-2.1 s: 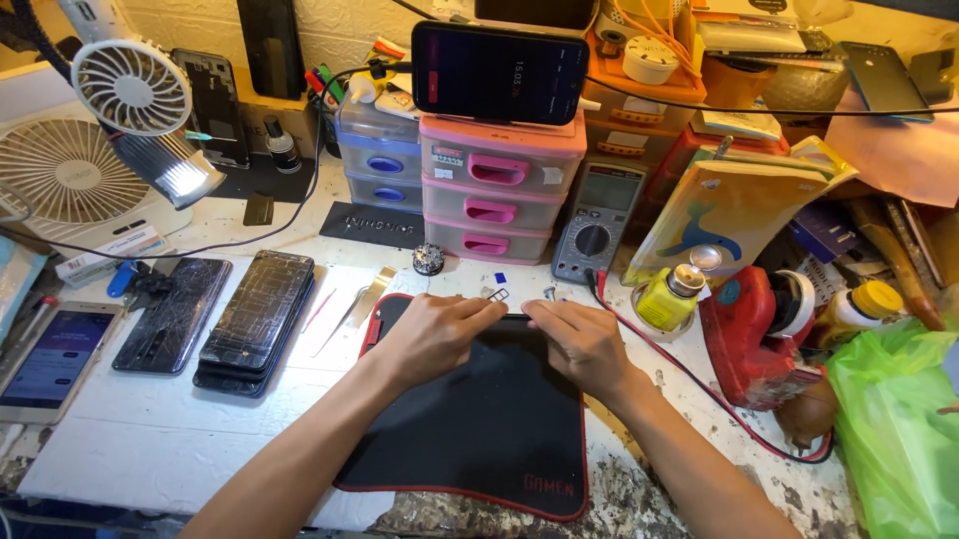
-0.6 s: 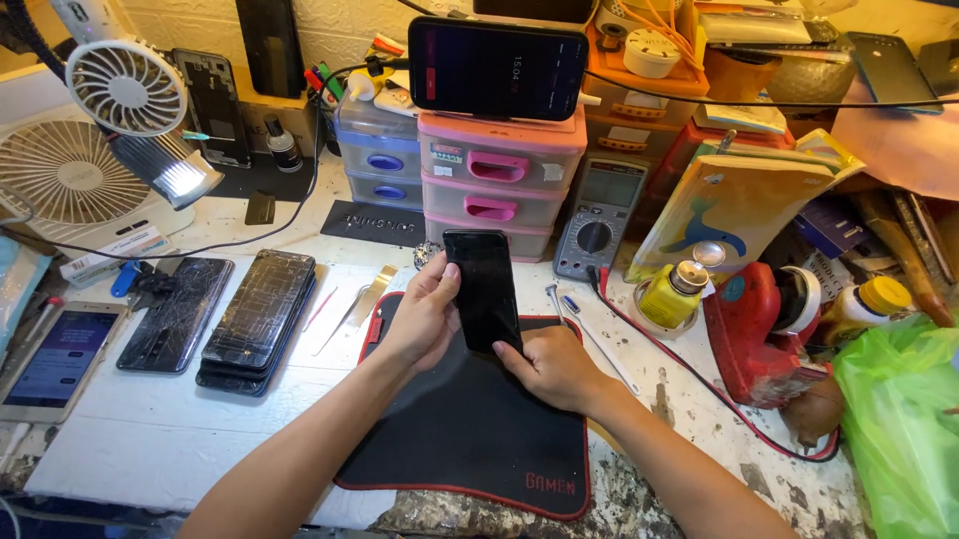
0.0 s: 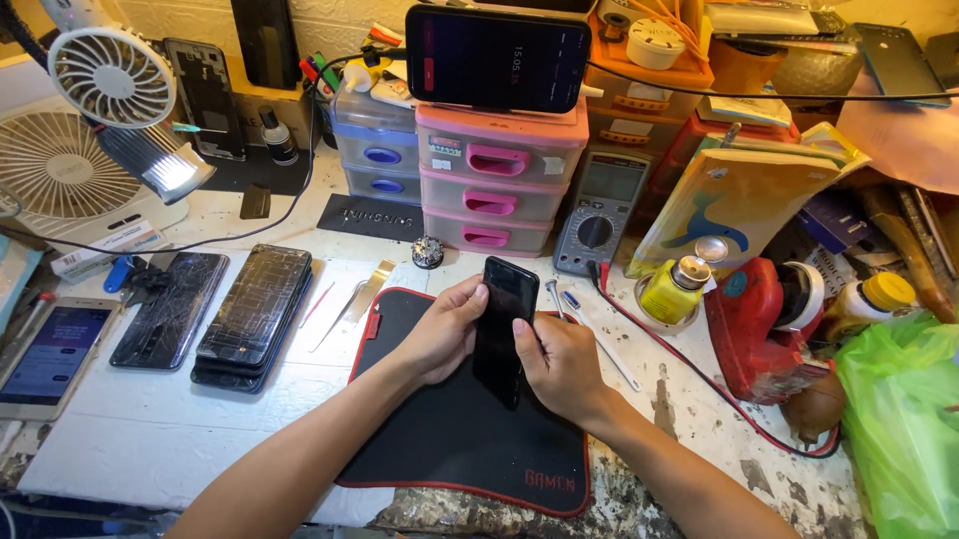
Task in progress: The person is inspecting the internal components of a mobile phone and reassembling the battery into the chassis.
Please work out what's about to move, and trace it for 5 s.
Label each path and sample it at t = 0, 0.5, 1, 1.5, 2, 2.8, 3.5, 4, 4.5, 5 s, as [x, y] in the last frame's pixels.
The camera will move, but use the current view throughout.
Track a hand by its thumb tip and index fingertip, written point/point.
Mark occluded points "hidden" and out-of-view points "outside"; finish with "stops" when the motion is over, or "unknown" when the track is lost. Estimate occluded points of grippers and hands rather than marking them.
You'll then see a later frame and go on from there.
black smartphone: [503, 329] [524, 328] [530, 325] [524, 337] [510, 323] [488, 303] [502, 293] [497, 301] [510, 288] [547, 288]
left hand: [488, 286]/[515, 280] [500, 300]/[520, 313] [497, 308]/[518, 297] [512, 320]/[520, 322] [493, 294]/[503, 291] [454, 255]/[467, 252] [465, 265]/[464, 221] [465, 272]/[460, 235] [480, 271]/[484, 237] [475, 267]/[498, 248]
right hand: [519, 319]/[539, 361] [554, 313]/[526, 305] [552, 326]/[530, 319] [531, 336]/[512, 328] [536, 322]/[530, 333] [505, 319]/[519, 337] [533, 291]/[525, 325] [515, 297]/[527, 343] [546, 300]/[527, 314] [566, 285]/[566, 261]

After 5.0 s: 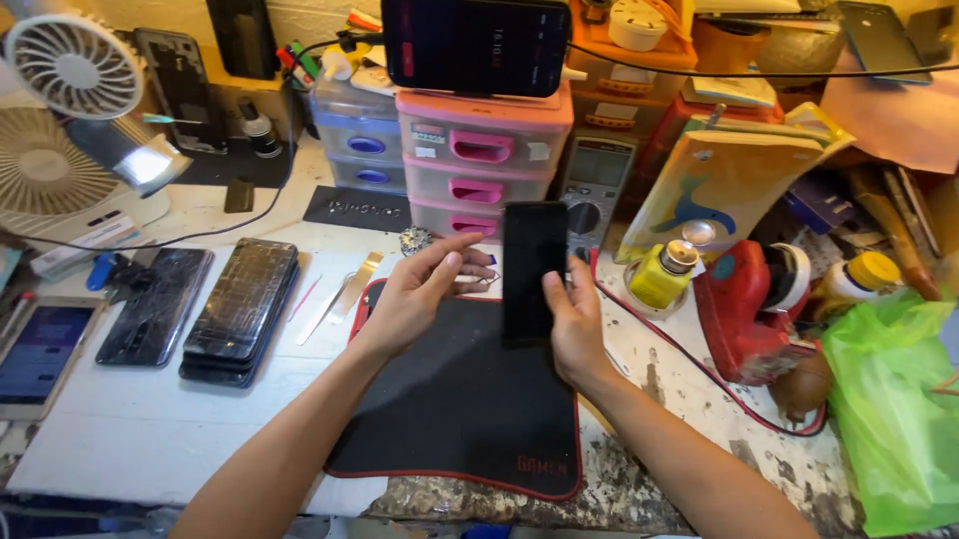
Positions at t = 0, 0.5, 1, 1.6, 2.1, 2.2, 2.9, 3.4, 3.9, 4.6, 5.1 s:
black smartphone: [533, 275] [542, 274] [546, 275] [526, 285] [521, 288] [521, 289] [512, 293] [526, 284] [519, 297] [500, 296] [461, 270]
SIM card tray: hidden [487, 278] [487, 276] [472, 259] [470, 256] [468, 255] [462, 271] hidden hidden hidden hidden
white toothbrush: [569, 344] [569, 344] [569, 344] [569, 344] [569, 344] [569, 344] [569, 344] [569, 344] [569, 344] [569, 344] [544, 286]
left hand: [459, 256]/[482, 237] [485, 290]/[478, 278] [477, 282]/[472, 277] [461, 261]/[458, 257] [459, 260]/[456, 259] [457, 259]/[454, 258] [460, 267]/[460, 263] [436, 256]/[446, 218] [459, 282]/[495, 240] [510, 300]/[500, 253] [470, 287]/[481, 272]
right hand: [552, 272]/[552, 248] [560, 271]/[551, 268] [554, 272]/[545, 272] [533, 281]/[525, 275] [528, 285]/[522, 277] [529, 284]/[523, 276] [517, 291]/[517, 279] [531, 277]/[522, 290] [524, 285]/[500, 289] [513, 294]/[490, 274] [573, 319]/[592, 316]

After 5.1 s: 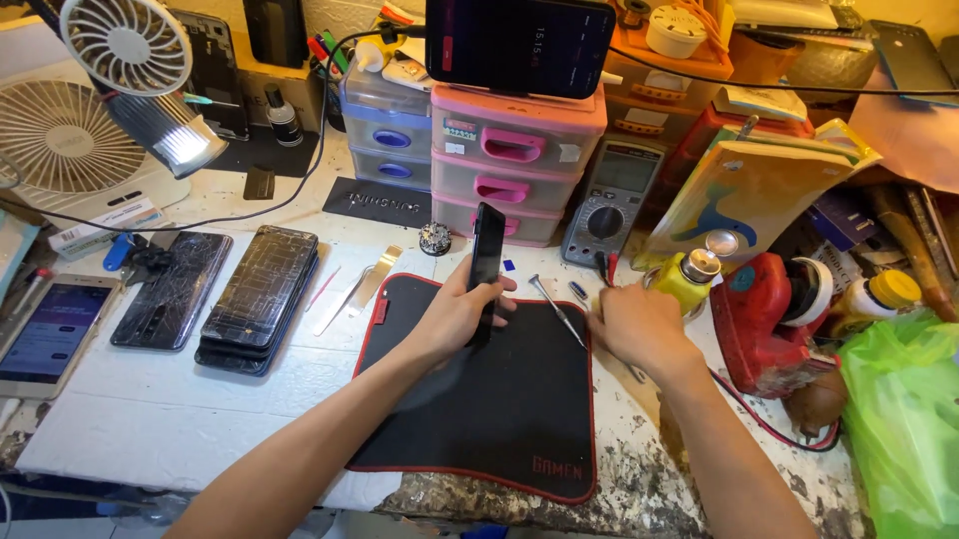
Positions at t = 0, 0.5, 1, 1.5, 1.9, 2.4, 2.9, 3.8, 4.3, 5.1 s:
black smartphone: [485, 266] [491, 257] [500, 269] [500, 271] [522, 278] [520, 266] [492, 249] [501, 264] [490, 279] [493, 286]
white toothbrush: [595, 297] [571, 244] [544, 258] [575, 238] [587, 234] [593, 235] [586, 283] stops
left hand: [494, 284]/[505, 269] [497, 291]/[489, 254] [506, 294]/[492, 250] [504, 296]/[488, 254] [512, 316]/[502, 253] [502, 307]/[494, 235] [480, 289]/[467, 218] [489, 303]/[489, 238] [499, 286]/[507, 272] [492, 263]/[489, 255]
right hand: [592, 322]/[610, 320] [607, 259]/[597, 255] [572, 267]/[574, 264] [591, 261]/[587, 244] [550, 283]/[580, 237] [558, 278]/[583, 242] [576, 286]/[578, 252] [556, 288]/[579, 223] [562, 285]/[561, 278] [837, 339]/[811, 353]

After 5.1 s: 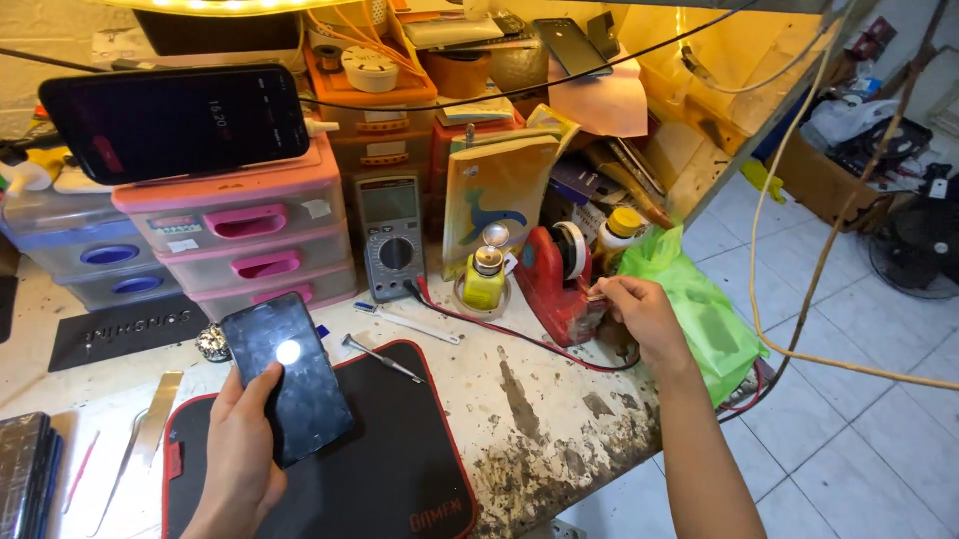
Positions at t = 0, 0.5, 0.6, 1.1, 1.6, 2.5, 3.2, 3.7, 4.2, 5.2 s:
black smartphone: [288, 377] [286, 373] [282, 371] [245, 372] [233, 386] [258, 363] [278, 405] [270, 409] [274, 366] [271, 375]
left hand: [271, 357]/[273, 346] [273, 356]/[281, 342] [279, 357]/[276, 334] [238, 357]/[255, 352] [213, 366]/[286, 336] [254, 357]/[235, 317] [272, 372]/[303, 356] [262, 370]/[297, 349] [288, 370]/[260, 349] [286, 375]/[263, 325]
right hand: [601, 280]/[591, 298] [592, 288]/[593, 298] [593, 289]/[590, 289] [614, 295]/[615, 300] [609, 306]/[611, 311] [279, 378]/[286, 297] [290, 423]/[307, 351] [286, 433]/[301, 358] [326, 372]/[326, 353] [309, 371]/[315, 376]

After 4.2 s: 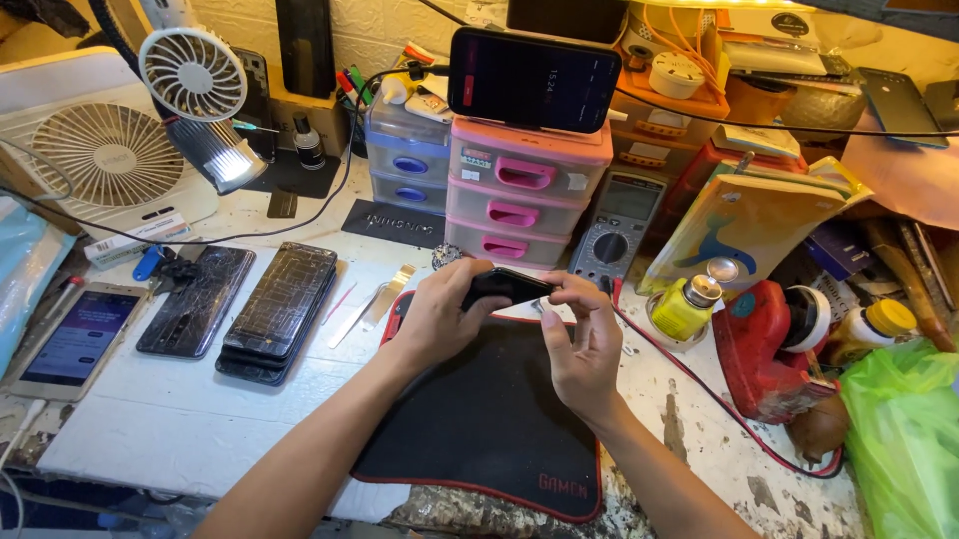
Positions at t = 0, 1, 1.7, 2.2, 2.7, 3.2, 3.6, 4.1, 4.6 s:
left hand: [505, 298]/[494, 272] [503, 302]/[508, 254] [505, 301]/[510, 258] [507, 301]/[513, 258] [509, 304]/[513, 263] [510, 303]/[509, 273] [511, 304]/[507, 280] [514, 303]/[504, 282] [513, 300]/[500, 272]
right hand: [547, 311]/[552, 297] [531, 304]/[530, 312] [536, 299]/[534, 307] [540, 296]/[538, 307] [540, 295]/[541, 308] [542, 295]/[542, 310] [544, 294]/[544, 309] [546, 294]/[545, 308] [555, 290]/[553, 322]

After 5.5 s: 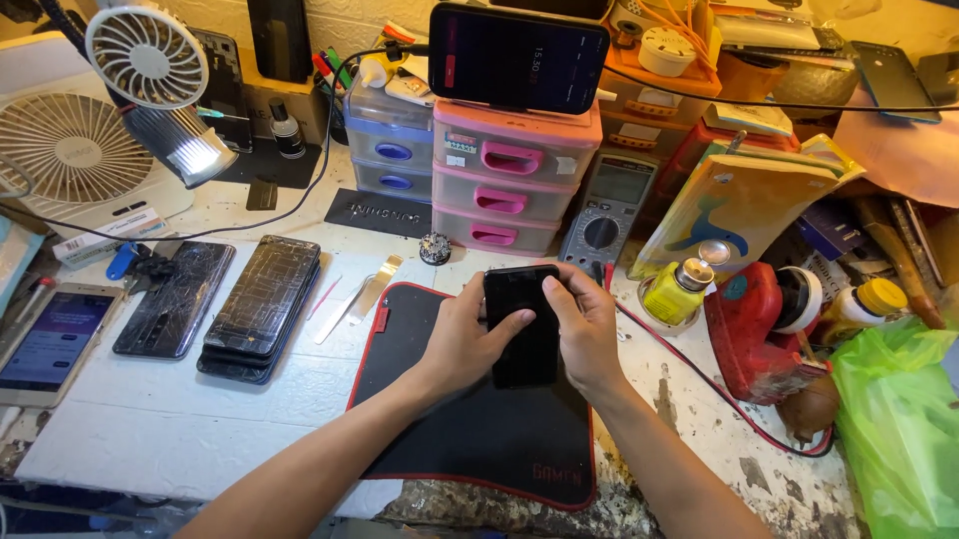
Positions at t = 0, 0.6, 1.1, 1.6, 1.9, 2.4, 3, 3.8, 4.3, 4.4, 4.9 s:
black smartphone: [523, 323] [526, 325] [525, 325] [533, 334] [538, 336] [528, 337] [531, 336] [531, 323] [532, 324] [532, 324] [524, 323]
left hand: [526, 313]/[507, 302] [532, 320]/[509, 313] [532, 318]/[513, 312] [528, 338]/[506, 331] [533, 337]/[512, 332] [537, 346]/[515, 343] [542, 343]/[515, 340] [525, 331]/[519, 318] [522, 330]/[517, 323] [519, 331]/[517, 324] [518, 329]/[504, 317]
right hand: [545, 275]/[530, 261] [539, 286]/[527, 284] [542, 284]/[526, 285] [519, 294]/[542, 315] [506, 305]/[547, 311] [561, 289]/[546, 320] [571, 292]/[542, 321] [546, 323]/[530, 315] [532, 322]/[529, 316] [525, 324]/[531, 317] [530, 307]/[529, 299]

